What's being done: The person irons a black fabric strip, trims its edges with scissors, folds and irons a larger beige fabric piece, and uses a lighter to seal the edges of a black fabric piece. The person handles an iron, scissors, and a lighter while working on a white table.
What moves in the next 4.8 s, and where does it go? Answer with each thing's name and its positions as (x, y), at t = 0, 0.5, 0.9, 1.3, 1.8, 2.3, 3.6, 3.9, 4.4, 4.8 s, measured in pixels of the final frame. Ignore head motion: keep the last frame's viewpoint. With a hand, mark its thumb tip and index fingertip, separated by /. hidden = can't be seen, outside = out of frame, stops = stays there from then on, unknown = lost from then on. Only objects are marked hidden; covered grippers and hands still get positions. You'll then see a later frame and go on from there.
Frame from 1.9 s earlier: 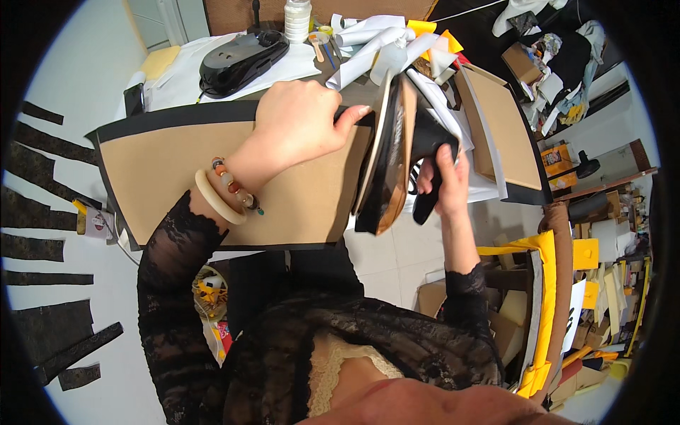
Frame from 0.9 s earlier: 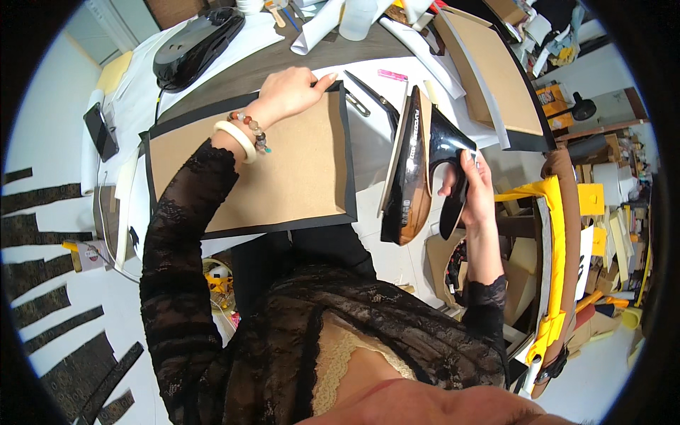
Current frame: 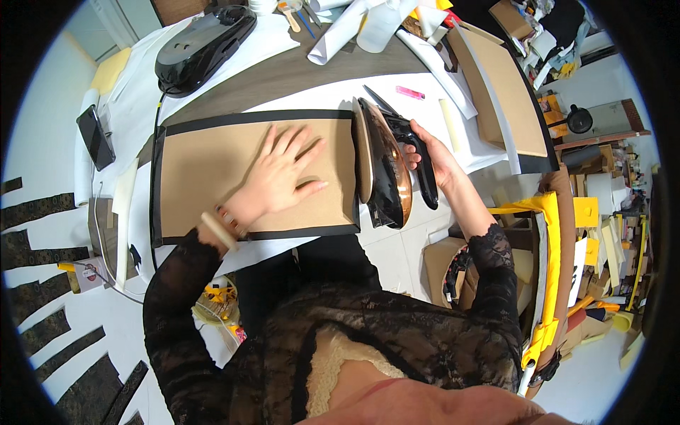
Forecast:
black and copper cordless iron: (390, 163) (392, 155) (393, 170) (394, 208) (402, 229) (374, 220) (382, 222) (367, 211) (403, 219) (382, 225)
right hand: (414, 121)/(403, 134) (409, 114)/(404, 129) (412, 127)/(411, 144) (418, 166)/(418, 181) (434, 189)/(429, 203) (407, 187)/(406, 194) (384, 206)/(398, 196) (360, 186)/(379, 172) (401, 208)/(408, 182) (381, 217)/(389, 197)

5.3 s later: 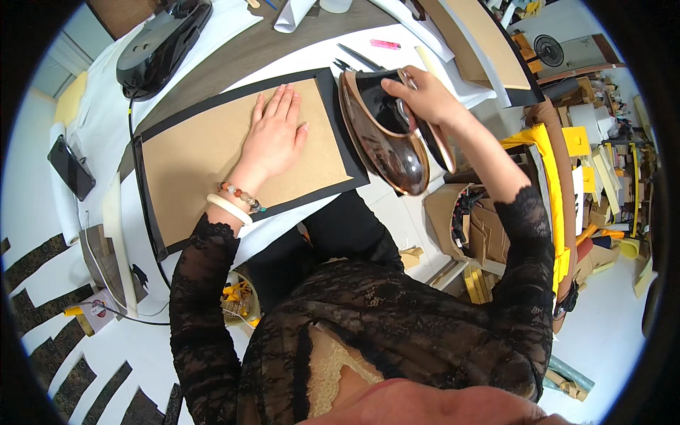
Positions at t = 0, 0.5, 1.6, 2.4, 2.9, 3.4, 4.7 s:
black fabric-covered cardboard panel: (246, 156) (246, 156) (246, 156) (251, 157) (259, 162) (254, 166) (254, 166)
black and copper cordless iron: (388, 130) (380, 109) (356, 113) (438, 114) (409, 154) (390, 146) (393, 152)
left hand: (302, 124)/(294, 93) (303, 125)/(295, 95) (299, 124)/(296, 94) (292, 64)/(274, 75) (308, 76)/(293, 83) (310, 78)/(297, 83) (313, 81)/(300, 87)
right hand: (383, 85)/(395, 91) (364, 68)/(385, 68) (336, 70)/(354, 59) (463, 108)/(465, 100) (408, 147)/(400, 126) (388, 140)/(379, 120) (395, 153)/(387, 131)

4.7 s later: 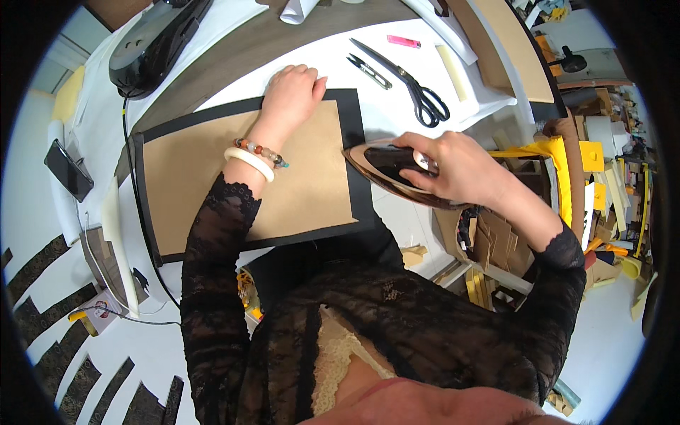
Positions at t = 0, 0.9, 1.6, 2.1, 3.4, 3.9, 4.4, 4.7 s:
black fabric-covered cardboard panel: (253, 176) (262, 177) (294, 164) (284, 168) (280, 183) (281, 182) (272, 172) (207, 208)
black and copper cordless iron: (406, 170) (463, 129) (507, 154) (506, 144) (536, 141) (535, 153) (559, 80) outside
left hand: (324, 79)/(309, 85) (352, 84)/(320, 106) (432, 116)/(401, 132) (450, 177)/(404, 153) (449, 187)/(422, 183) (452, 189)/(431, 182) (366, 194)/(315, 169) (310, 227)/(220, 266)
right hand: (408, 172)/(402, 146) (527, 136)/(501, 119) (569, 191)/(545, 162) (565, 192)/(546, 147) (599, 198)/(582, 129) (600, 214)/(588, 143) (618, 131)/(597, 84) unknown

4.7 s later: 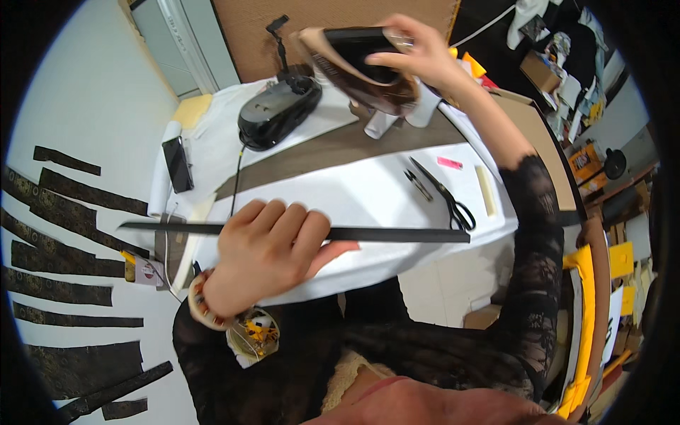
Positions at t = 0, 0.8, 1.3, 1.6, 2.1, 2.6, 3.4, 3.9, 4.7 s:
black fabric-covered cardboard panel: (292, 232) (203, 208) (249, 222) (313, 212) (253, 198) (241, 221) (237, 226) (239, 226) (252, 218)
black and copper cordless iron: (359, 66) (285, 86) stops
pink lighter: (449, 163) (449, 163) (449, 163) (449, 163) (452, 154) (419, 198) (385, 239) (381, 236) (385, 243)
left hand: (347, 243)/(303, 236) (232, 208)/(196, 201) (313, 342)/(304, 277) (288, 245)/(299, 213) (265, 207)/(276, 193) (262, 220)/(268, 206) (257, 239)/(260, 224) (259, 237)/(257, 219) (256, 241)/(257, 211)
right hand: (376, 62)/(379, 33) (263, 59)/(237, 53) (356, 234)/(364, 217) (403, 232)/(403, 217) (462, 161)/(460, 157) (413, 200)/(402, 191) (394, 210)/(381, 257) (391, 208)/(378, 253) (388, 219)/(376, 257)

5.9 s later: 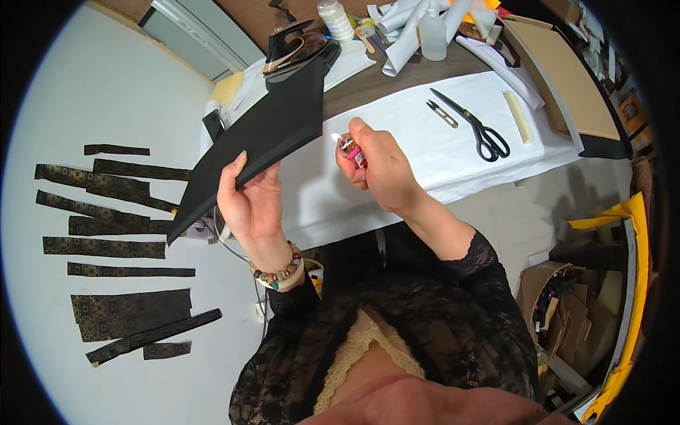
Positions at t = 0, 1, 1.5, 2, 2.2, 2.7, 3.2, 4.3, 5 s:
black fabric-covered cardboard panel: (253, 138) (252, 148) (249, 156) (248, 162) (248, 161) (247, 165) (249, 164) (272, 158) (280, 167)
pink lighter: (353, 151) (375, 144) (383, 122) (376, 132) (368, 135) (358, 133) (393, 129) (414, 157) (397, 167)
left hand: (233, 161)/(243, 145) (249, 161)/(254, 145) (249, 158)/(257, 142) (247, 156)/(260, 143) (254, 155)/(266, 143) (253, 158)/(261, 142) (256, 163)/(266, 148) (232, 211)/(240, 176) (219, 218)/(233, 190)
right hand: (355, 118)/(360, 174) (339, 158)/(328, 125) (344, 133)/(336, 103) (388, 98)/(369, 150) (377, 100)/(364, 155) (366, 101)/(361, 152) (348, 141)/(340, 123) (415, 127)/(415, 172) (397, 139)/(401, 180)

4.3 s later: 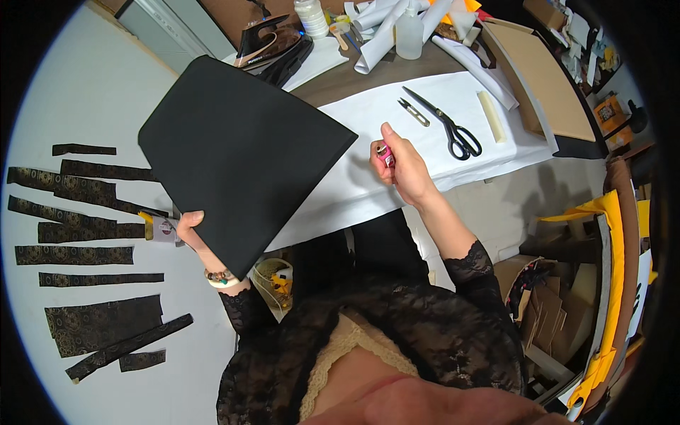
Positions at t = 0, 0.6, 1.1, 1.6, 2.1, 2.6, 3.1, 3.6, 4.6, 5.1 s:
black fabric-covered cardboard panel: (239, 157) (247, 166) (247, 169) (214, 153) (206, 149) (218, 151) (209, 156) (207, 167) (189, 175) (158, 183)
pink lighter: (386, 155) (369, 166) (362, 144) (308, 96) (295, 140) (289, 196) (286, 192) (277, 178) (229, 220) (246, 219)
left hand: (199, 214)/(206, 176) (185, 221)/(199, 191) (188, 224)/(198, 193) (139, 241)/(161, 181) (200, 190)/(204, 155) (208, 181)/(211, 157) (206, 184)/(208, 159) (197, 197)/(200, 166) (172, 236)/(178, 198) (170, 242)/(164, 204)
right hand: (387, 125)/(386, 170) (370, 137)/(373, 179) (350, 145)/(351, 172) (273, 117)/(257, 123) (308, 102)/(282, 146) (284, 161)/(304, 213) (286, 161)/(301, 208) (242, 194)/(264, 205) (205, 242)/(232, 252) (225, 240)/(250, 247)

